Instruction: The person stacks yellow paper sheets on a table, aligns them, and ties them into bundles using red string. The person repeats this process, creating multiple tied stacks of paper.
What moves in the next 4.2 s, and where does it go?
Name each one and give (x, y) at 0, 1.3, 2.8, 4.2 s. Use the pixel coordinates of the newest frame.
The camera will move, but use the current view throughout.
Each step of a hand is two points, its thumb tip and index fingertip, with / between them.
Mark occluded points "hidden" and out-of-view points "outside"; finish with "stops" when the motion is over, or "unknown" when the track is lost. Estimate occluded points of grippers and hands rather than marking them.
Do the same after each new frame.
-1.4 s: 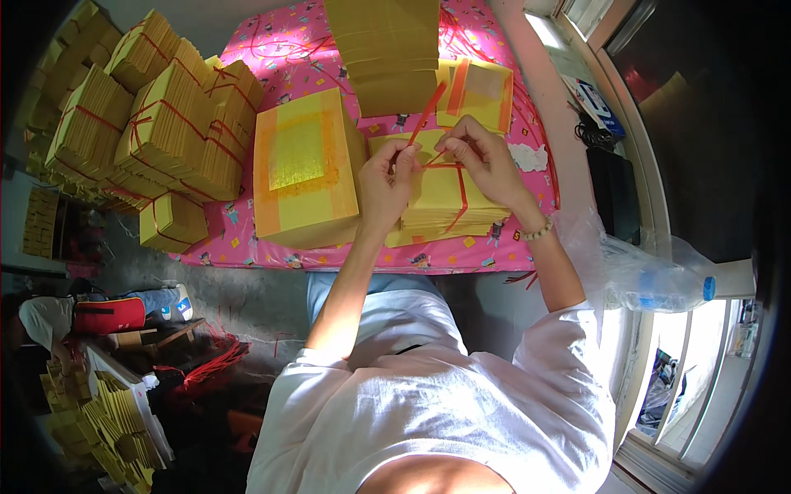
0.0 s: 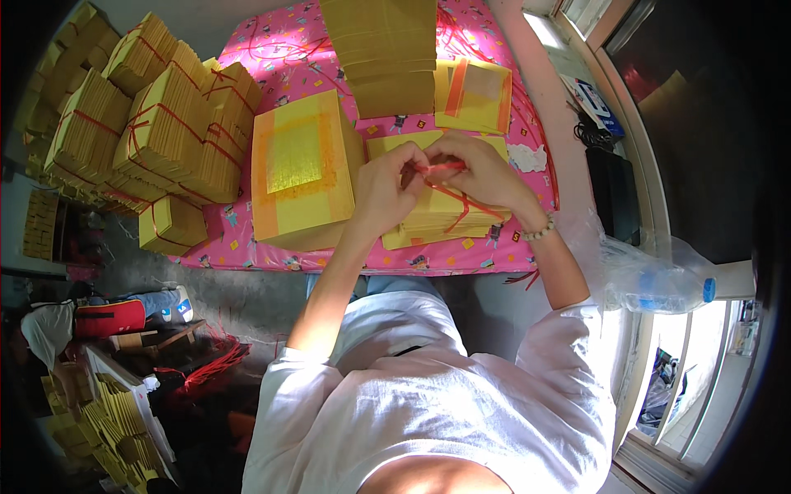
tied bundle of folded yellow paper: (440, 198) (440, 198) (448, 213) (446, 186)
red tying string: (433, 178) (421, 167) (451, 198) (444, 185)
left hand: (418, 176)/(419, 170) (408, 171)/(401, 169) (408, 173)/(397, 166) (413, 147)/(406, 141)
right hand: (438, 173)/(435, 161) (439, 161)/(444, 154) (493, 195)/(497, 182) (500, 157)/(491, 150)

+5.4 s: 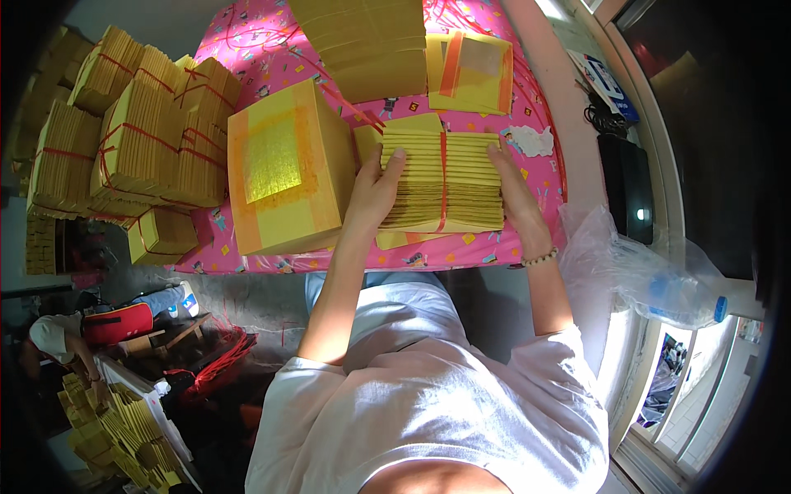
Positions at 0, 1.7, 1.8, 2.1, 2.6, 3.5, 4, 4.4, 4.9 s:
left hand: (399, 151)/(380, 149) (419, 186)/(377, 147) (426, 196)/(368, 144) (416, 233)/(364, 181) (414, 188)/(372, 163) (403, 155)/(375, 140) (401, 156)/(381, 140) (396, 145)/(385, 135) (396, 147)/(395, 145)
right hand: (489, 147)/(485, 133) (503, 171)/(501, 133) (504, 176)/(506, 131) (488, 223)/(499, 169) (476, 166)/(479, 138) (482, 171)/(485, 140) (483, 150)/(469, 135) (487, 140)/(469, 138) (481, 132)/(460, 139)

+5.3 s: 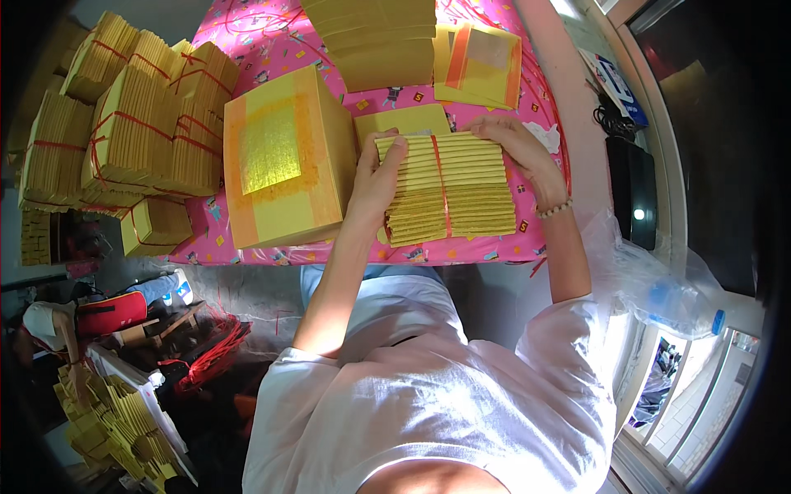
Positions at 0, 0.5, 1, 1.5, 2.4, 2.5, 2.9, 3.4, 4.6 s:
tied bundle of folded yellow paper: (446, 186) (447, 186) (446, 188) (446, 186) (445, 187) (447, 185) (444, 185) (460, 181) (181, 3)
red tying string: (442, 185) (443, 185) (444, 187) (443, 185) (443, 186) (444, 184) (443, 185) (470, 182) outside
left hand: (400, 137)/(401, 134) (401, 139)/(403, 138) (407, 142)/(407, 135) (401, 152)/(376, 133) (414, 171)/(383, 146) (415, 169)/(384, 142) (414, 167)/(384, 142) (422, 165)/(398, 135) (157, 26)/(200, 31)
right hand: (476, 126)/(463, 132) (471, 124)/(467, 137) (475, 124)/(469, 137) (509, 141)/(485, 128) (504, 161)/(491, 152) (502, 162)/(488, 152) (515, 164)/(495, 152) (500, 218)/(506, 198) (424, 188)/(420, 152)

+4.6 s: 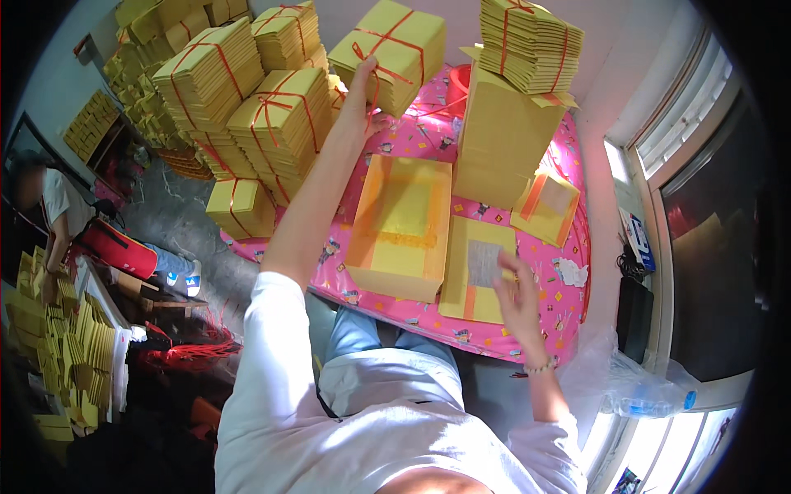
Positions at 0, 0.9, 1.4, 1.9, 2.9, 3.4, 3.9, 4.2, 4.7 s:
tied bundle of folded yellow paper: (389, 56) (394, 69) (364, 66) (420, 100) (401, 94) (374, 82) (375, 104) stops
red tying string: (383, 40) (392, 54) (358, 51) (416, 88) (397, 87) (367, 80) stops
left hand: (376, 62)/(383, 85) (392, 66)/(401, 72) (358, 59)/(378, 68) (412, 95)/(420, 108) (404, 129)/(416, 111) (393, 122)/(386, 103) (423, 177)/(422, 164) (392, 283)/(395, 257) (379, 276)/(381, 256)
right hand: (499, 281)/(505, 255) (492, 323)/(500, 302) (487, 322)/(495, 302) (493, 323)/(502, 304) (485, 326)/(488, 312) (488, 325)/(489, 312) (480, 300)/(479, 287) (446, 281)/(450, 261) (434, 275)/(438, 269)

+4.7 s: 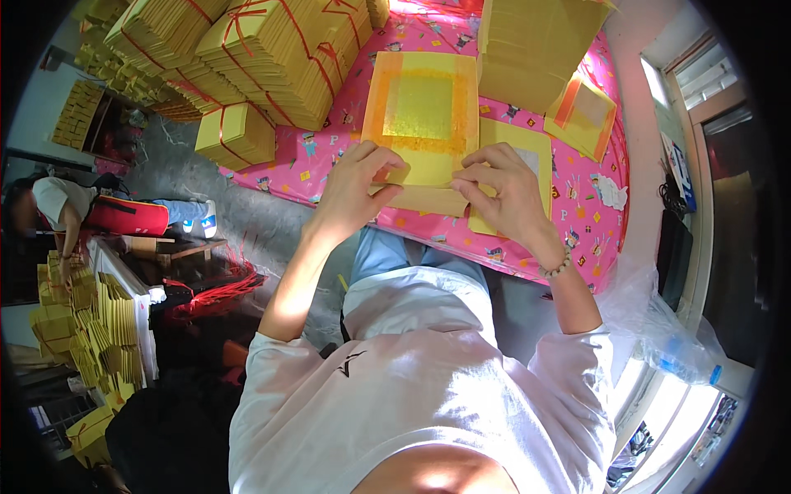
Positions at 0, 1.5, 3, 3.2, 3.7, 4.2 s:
yellow paper sheets with gold foil: (420, 115) (423, 112) (443, 121) (449, 114) (456, 112) (458, 117)
left hand: (395, 190)/(395, 167) (408, 171)/(408, 145) (420, 121)/(412, 92) (423, 116)/(419, 85) (436, 97)/(445, 84) (441, 95)/(450, 89)
right hand: (462, 186)/(466, 178) (460, 158)/(468, 157) (447, 142)/(458, 98) (456, 127)/(461, 95) (472, 99)/(463, 92) (475, 102)/(460, 102)

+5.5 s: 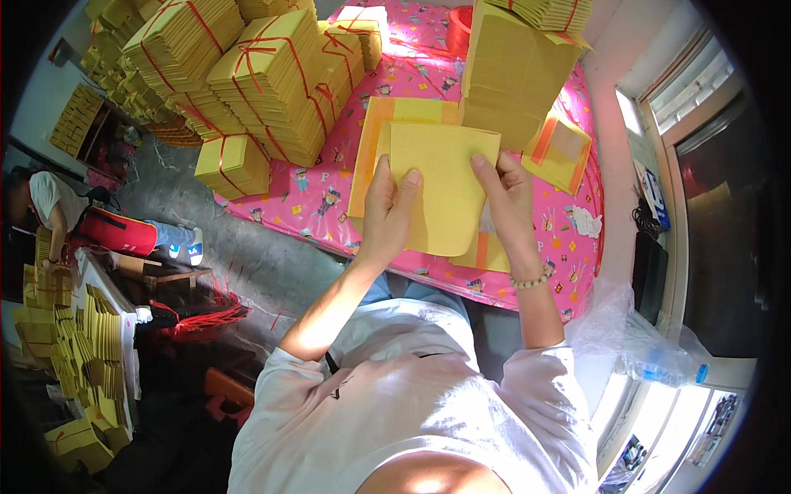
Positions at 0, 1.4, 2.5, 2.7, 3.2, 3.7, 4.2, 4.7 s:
yellow paper sheets with gold foil: (440, 186) (401, 180) (364, 222) (345, 217) (288, 230) (313, 211) stops
yellow paper sheets with gold foil: (386, 123) (386, 123) (386, 123) (386, 123) (386, 123) (386, 123) (396, 159) (399, 161)
left hand: (417, 171)/(419, 151) (377, 166)/(379, 147) (337, 207)/(340, 184) (317, 210)/(319, 188) (264, 235)/(276, 225) (299, 219)/(297, 212) (300, 217)/(300, 213) (326, 220)/(302, 194)
right hand: (472, 160)/(462, 153) (436, 208)/(440, 214) (399, 157)/(396, 170) (385, 205)/(390, 209) (433, 218)/(435, 198) (438, 216)/(441, 210) (438, 209)/(440, 208) (437, 208)/(441, 205)

